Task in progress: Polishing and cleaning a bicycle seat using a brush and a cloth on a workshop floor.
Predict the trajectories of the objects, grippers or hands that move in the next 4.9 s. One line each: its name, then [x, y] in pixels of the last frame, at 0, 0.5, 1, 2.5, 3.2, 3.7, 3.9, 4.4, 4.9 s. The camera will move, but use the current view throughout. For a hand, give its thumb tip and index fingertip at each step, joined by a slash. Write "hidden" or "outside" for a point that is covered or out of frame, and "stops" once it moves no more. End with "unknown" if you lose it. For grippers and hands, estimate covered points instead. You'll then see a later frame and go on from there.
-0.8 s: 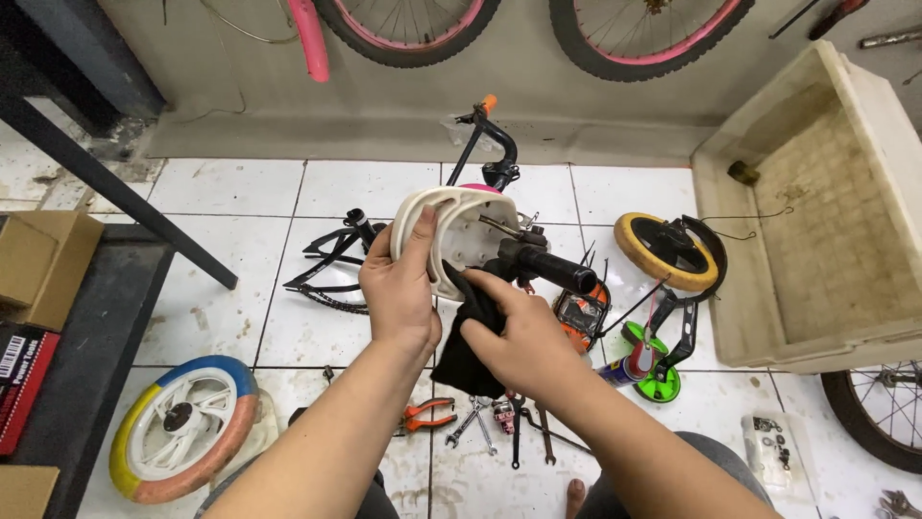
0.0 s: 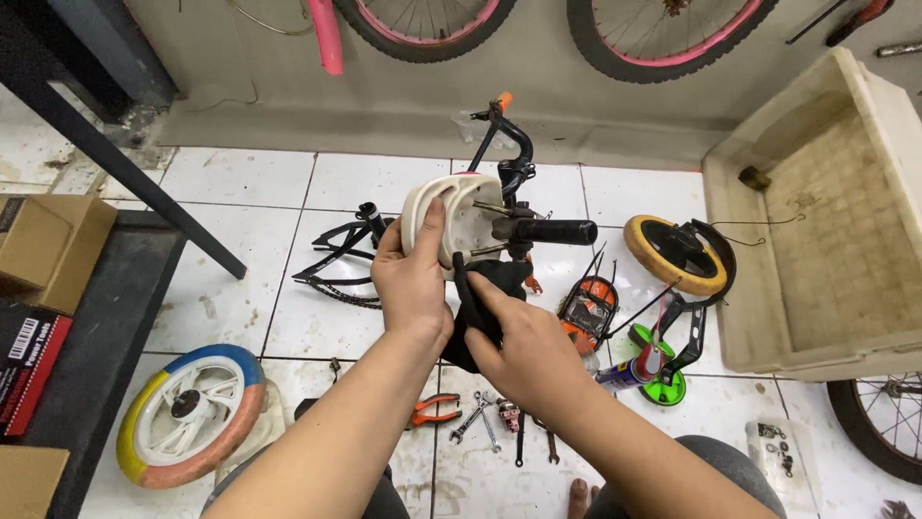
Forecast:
pink and white bicycle seat: [464, 223] [478, 231] [472, 238] [503, 290] [508, 275] [501, 293] [499, 307] [504, 321] [558, 296]
black cloth: [483, 300] [502, 291] [624, 258] [550, 257] [570, 275] [547, 260] [534, 271] [546, 296] [614, 272]
left hand: [437, 204]/[426, 217] [464, 213]/[446, 221] [444, 211]/[444, 207] [507, 280]/[476, 218] [511, 281]/[488, 254] [502, 296]/[485, 268] [495, 310]/[482, 280] [495, 327]/[495, 289] [518, 292]/[482, 246]
right hand: [478, 333]/[473, 278] [486, 328]/[488, 281] [699, 236]/[675, 212] [533, 248]/[519, 258] [561, 238]/[546, 237] [556, 249]/[523, 250] [550, 252]/[510, 254] [519, 320]/[513, 303] [582, 287]/[590, 274]

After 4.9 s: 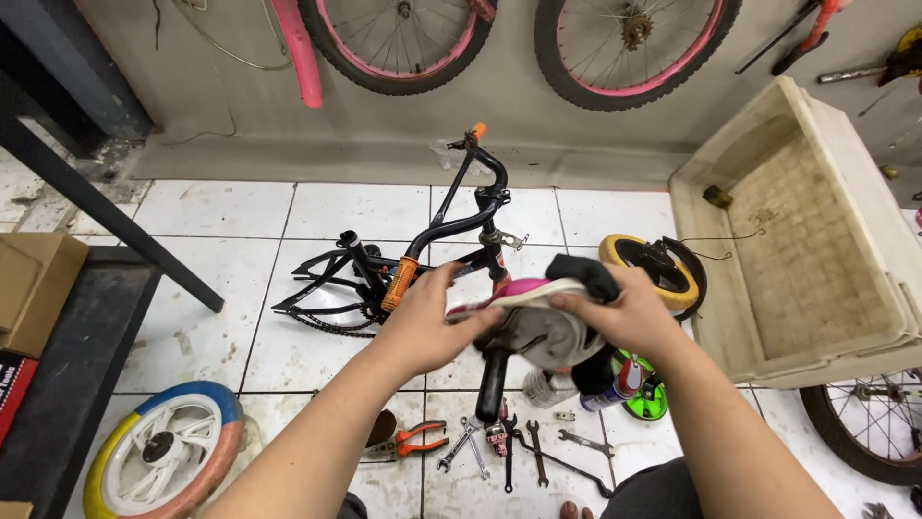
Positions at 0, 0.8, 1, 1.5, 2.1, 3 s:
pink and white bicycle seat: [536, 314] [493, 296] [505, 323] [496, 325] [498, 366] [502, 357]
black cloth: [588, 288] [542, 333] [538, 296] [600, 267] [486, 283] [504, 276]
left hand: [497, 311]/[461, 267] [476, 256]/[490, 267] [493, 273]/[504, 287] [478, 270]/[493, 276] [479, 329]/[468, 332] [493, 315]/[489, 319]
right hand: [559, 304]/[565, 291] [533, 365]/[528, 340] [528, 321]/[517, 281] [647, 223]/[615, 220] [507, 291]/[487, 253] [517, 268]/[508, 233]

